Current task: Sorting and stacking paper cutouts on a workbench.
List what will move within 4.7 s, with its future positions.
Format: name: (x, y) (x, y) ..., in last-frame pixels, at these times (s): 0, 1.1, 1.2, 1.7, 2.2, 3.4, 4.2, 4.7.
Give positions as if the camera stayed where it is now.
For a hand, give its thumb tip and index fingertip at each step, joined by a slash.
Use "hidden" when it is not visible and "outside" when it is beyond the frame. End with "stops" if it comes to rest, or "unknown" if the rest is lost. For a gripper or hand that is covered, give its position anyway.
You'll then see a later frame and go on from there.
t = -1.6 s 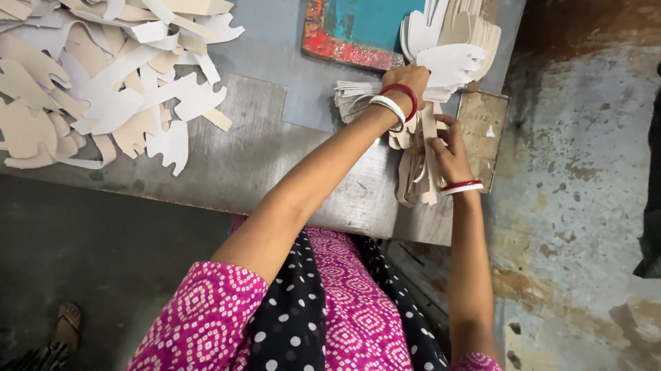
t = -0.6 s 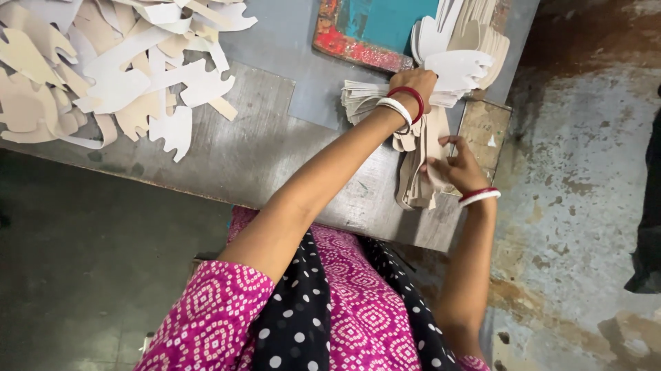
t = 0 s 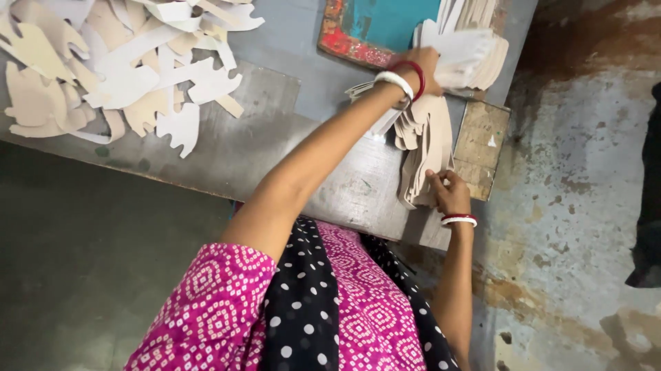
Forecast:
thick bundle of beige cutouts: (439, 67) (1, 280) (12, 274) (71, 224) (66, 229) (84, 251) (88, 247) (53, 254)
long-tailed paper cutout: (211, 83) (198, 115) (186, 125) (239, 207) (315, 134) (295, 153) stops
long-tailed paper cutout: hidden (63, 150) (63, 150) (63, 150) (63, 150) (65, 131) outside hidden
left hand: (439, 94)/(431, 69) (12, 289)/(21, 262) (31, 276)/(36, 251) (100, 228)/(96, 207) (98, 233)/(90, 214) (109, 251)/(103, 232) (114, 239)/(119, 215) (52, 250)/(62, 229)
right hand: (428, 172)/(434, 184) (196, 129)/(169, 98) (200, 139)/(179, 111) (279, 189)/(269, 172) (340, 120)/(351, 114) (167, 101)/(144, 91) (144, 260)/(105, 252) (130, 152)/(119, 124)

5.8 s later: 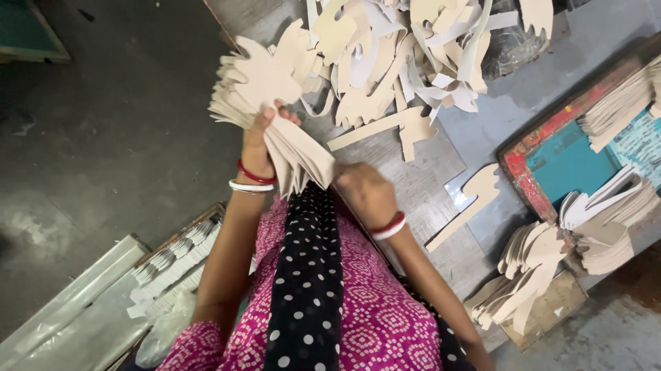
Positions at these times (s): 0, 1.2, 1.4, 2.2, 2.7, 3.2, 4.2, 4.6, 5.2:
thick bundle of beige cutouts: (266, 111) (304, 135) (256, 104) (299, 136) (306, 133) (314, 140) (332, 166) (288, 154) (210, 153)
long-tailed paper cutout: (405, 125) (319, 117) (258, 78) hidden hidden hidden hidden hidden hidden
long-tailed paper cutout: hidden hidden hidden (341, 83) (330, 110) (340, 121) hidden hidden hidden
beige notched cutout: hidden hidden hidden hidden (279, 54) (279, 54) (279, 54) (279, 54) (299, 68)
left hand: (269, 112)/(281, 107) (315, 140)/(321, 133) (263, 112)/(271, 108) (302, 136)/(313, 126) (313, 140)/(312, 117) (332, 145)/(332, 132) (351, 175)/(359, 161) (309, 159)/(317, 155) (213, 147)/(220, 139)
right hand: (347, 173)/(345, 160) (327, 182)/(319, 148) (357, 174)/(348, 162) (347, 139)/(349, 114) (334, 165)/(338, 130) (339, 171)/(341, 142) (356, 180)/(348, 138) (309, 157)/(285, 122) (303, 97)/(323, 93)

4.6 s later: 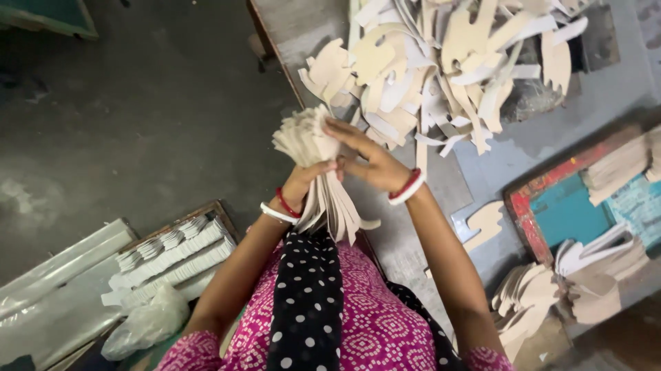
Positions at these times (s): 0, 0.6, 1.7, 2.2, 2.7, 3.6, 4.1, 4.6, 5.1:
thick bundle of beige cutouts: (318, 160) (244, 147) (346, 124) (305, 133) (308, 129) (498, 228) (506, 224) (527, 216) (212, 131)
beige notched cutout: (328, 68) (339, 83) (511, 242) (506, 225) hidden hidden hidden hidden hidden
beige notched cutout: hidden hidden hidden (423, 118) (489, 235) (436, 260) (441, 260) (483, 247) (483, 247)
small bunch of beige and white cutouts: hidden hidden hidden (367, 94) (367, 94) (367, 94) (367, 94) (367, 94) (327, 97)
left hand: (336, 167)/(343, 166) (249, 142)/(256, 135) (358, 132)/(359, 126) (318, 133)/(318, 128) (316, 135)/(319, 128) (489, 249)/(489, 228) (493, 251)/(494, 231) (524, 239)/(529, 219) (220, 143)/(223, 130)
right hand: (339, 165)/(324, 129) (337, 110)/(356, 109) (495, 255)/(512, 271) (386, 126)/(431, 118) (467, 222)/(481, 240) (481, 247)/(476, 246) (428, 286)/(427, 282) (489, 296)/(483, 296) (338, 102)/(329, 78)

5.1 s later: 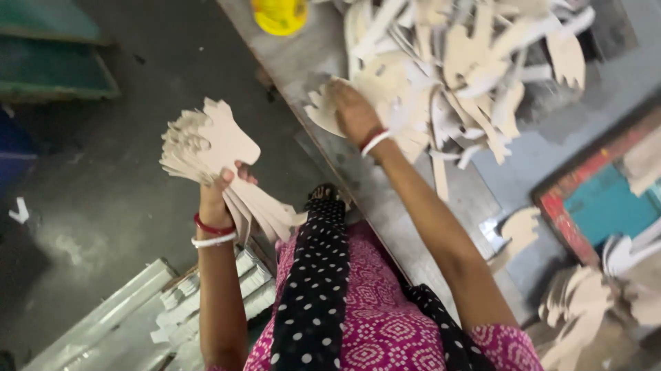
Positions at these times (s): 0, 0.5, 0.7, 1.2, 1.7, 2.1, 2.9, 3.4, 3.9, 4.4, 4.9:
thick bundle of beige cutouts: (222, 163) (219, 180) (218, 178) (235, 166) (237, 163) (287, 144) (361, 150) (366, 156) (381, 162) (365, 146) (367, 151)
small bunch of beige and white cutouts: (330, 108) (328, 108) (330, 113) (335, 114) (384, 10) (465, 205) (448, 183) stops
beige notched cutout: hidden hidden hidden hidden hidden hidden (490, 185) (514, 208) stops
long-tailed paper cutout: hidden hidden hidden hidden hidden hidden (450, 173) (452, 173) (410, 147) (388, 129) hidden
beige notched cutout: hidden hidden hidden hidden hidden hidden hidden hidden (453, 175) (434, 168) (427, 166)
left hand: (231, 174)/(233, 159) (226, 185)/(233, 176) (230, 184)/(235, 174) (245, 173)/(251, 165) (250, 173)/(256, 163) (302, 156)/(304, 146) (371, 163)/(374, 152) (374, 167)/(377, 161) (385, 172)/(388, 162) (378, 156)/(381, 149) (378, 160)/(380, 152)
right hand: (343, 109)/(330, 87) (334, 117)/(314, 85) (341, 117)/(328, 95) (341, 115)/(334, 99) (386, 26)/(403, 2) (474, 183)/(478, 163) (499, 208)/(498, 209) (441, 200)/(467, 199) (405, 190)/(410, 180) (434, 192)/(446, 195) (433, 190)/(444, 183)

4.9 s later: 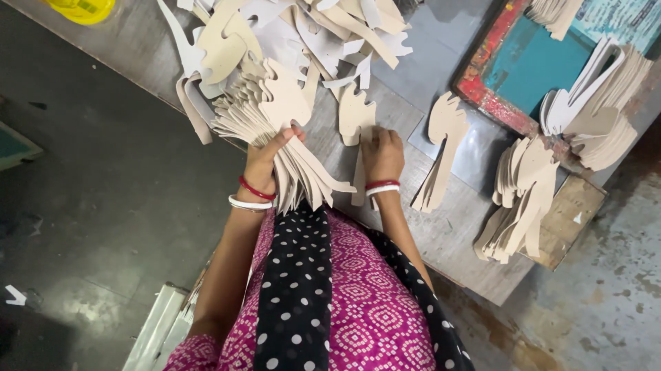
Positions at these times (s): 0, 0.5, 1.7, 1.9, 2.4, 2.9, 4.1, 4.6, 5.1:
thick bundle of beige cutouts: (274, 129) (272, 125) (261, 127) (259, 132) (233, 165) (241, 172) (262, 125) (262, 122) (270, 128)
beige notched cutout: (357, 118) (349, 120) (452, 124) (450, 122) (450, 122) (450, 122) (450, 122) hidden hidden
long-tailed paper cutout: hidden hidden (351, 123) (344, 117) (315, 148) (230, 174) (277, 95) hidden hidden
beige notched cutout: hidden hidden hidden hidden hidden (315, 161) (378, 100) (452, 106) (436, 113)
long-tailed paper cutout: hidden hidden hidden hidden hidden hidden hidden (377, 105) (362, 111)
left hand: (287, 133)/(289, 124) (287, 132)/(288, 123) (275, 134)/(275, 124) (270, 137)/(271, 129) (253, 162)/(250, 148) (266, 163)/(259, 148) (282, 131)/(274, 116) (279, 128)/(273, 114) (290, 138)/(284, 119)
right hand: (366, 140)/(374, 129) (364, 137)/(369, 128) (444, 147)/(451, 138) (358, 143)/(376, 124) (346, 153)/(354, 139) (271, 172)/(258, 153) (398, 125)/(401, 124) (460, 131)/(465, 132) (380, 150)/(380, 135)

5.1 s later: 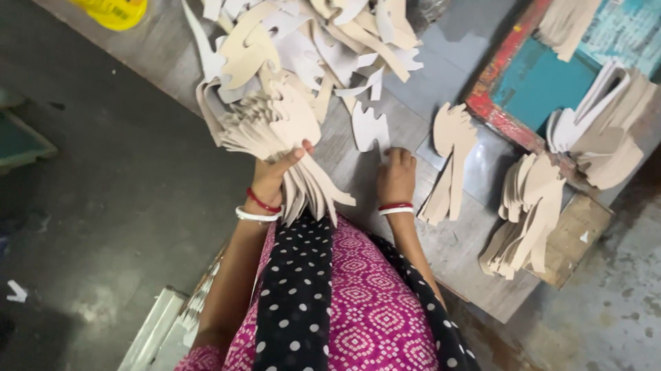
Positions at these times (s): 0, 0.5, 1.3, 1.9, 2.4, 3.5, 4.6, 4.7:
thick bundle of beige cutouts: (281, 142) (275, 152) (275, 133) (289, 106) (292, 101) (299, 102) (304, 97) (302, 96)
long-tailed paper cutout: (371, 129) (401, 136) (290, 109) hidden hidden hidden hidden hidden
left hand: (301, 153)/(295, 134) (296, 162)/(292, 143) (292, 144)/(293, 127) (319, 128)/(314, 103) (327, 118)/(321, 93) (333, 124)/(330, 99) (340, 135)/(337, 103) (339, 132)/(336, 102)
right hand: (386, 167)/(387, 152) (400, 163)/(404, 152) (312, 169)/(320, 166) (309, 167)/(317, 135) (327, 157)/(330, 115) (327, 161)/(336, 132) stops

